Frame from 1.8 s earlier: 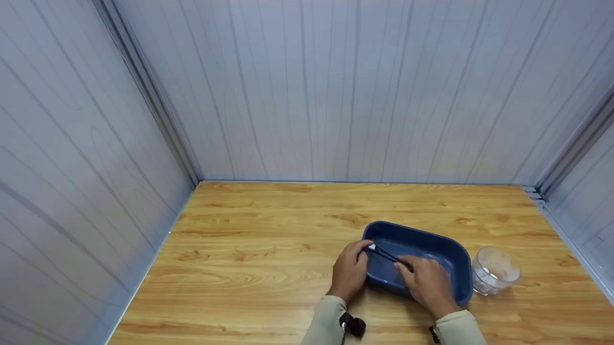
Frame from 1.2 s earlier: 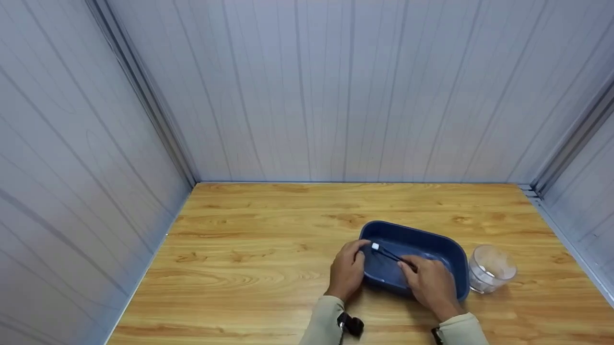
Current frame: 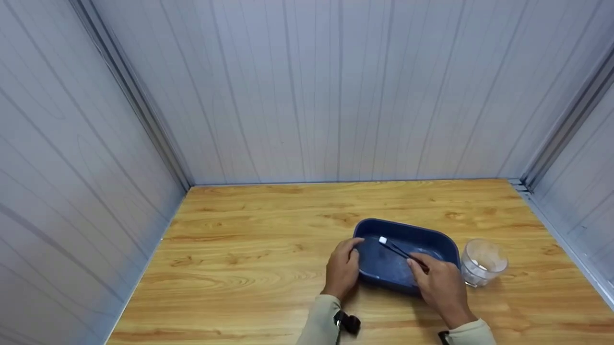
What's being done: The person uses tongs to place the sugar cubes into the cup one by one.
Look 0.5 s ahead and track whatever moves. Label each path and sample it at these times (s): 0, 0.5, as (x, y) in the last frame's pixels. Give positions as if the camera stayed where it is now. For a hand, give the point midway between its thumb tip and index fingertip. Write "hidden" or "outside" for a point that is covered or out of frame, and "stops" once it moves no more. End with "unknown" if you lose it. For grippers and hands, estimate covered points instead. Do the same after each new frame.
metal tongs: (403, 253) (416, 255)
right hand: (406, 256) (418, 258)

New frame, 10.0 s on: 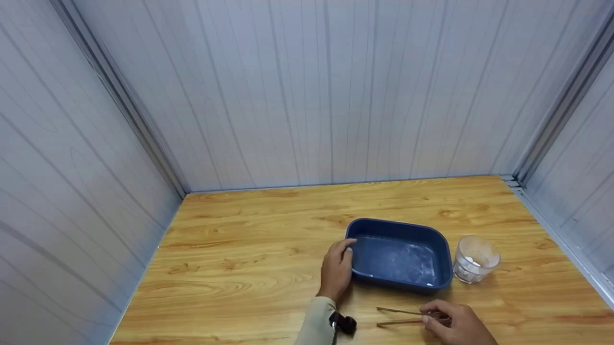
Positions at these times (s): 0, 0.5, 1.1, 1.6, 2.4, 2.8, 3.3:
right hand: (419, 314) (418, 316) (417, 325) (413, 325) (412, 324) (420, 317) (428, 300)

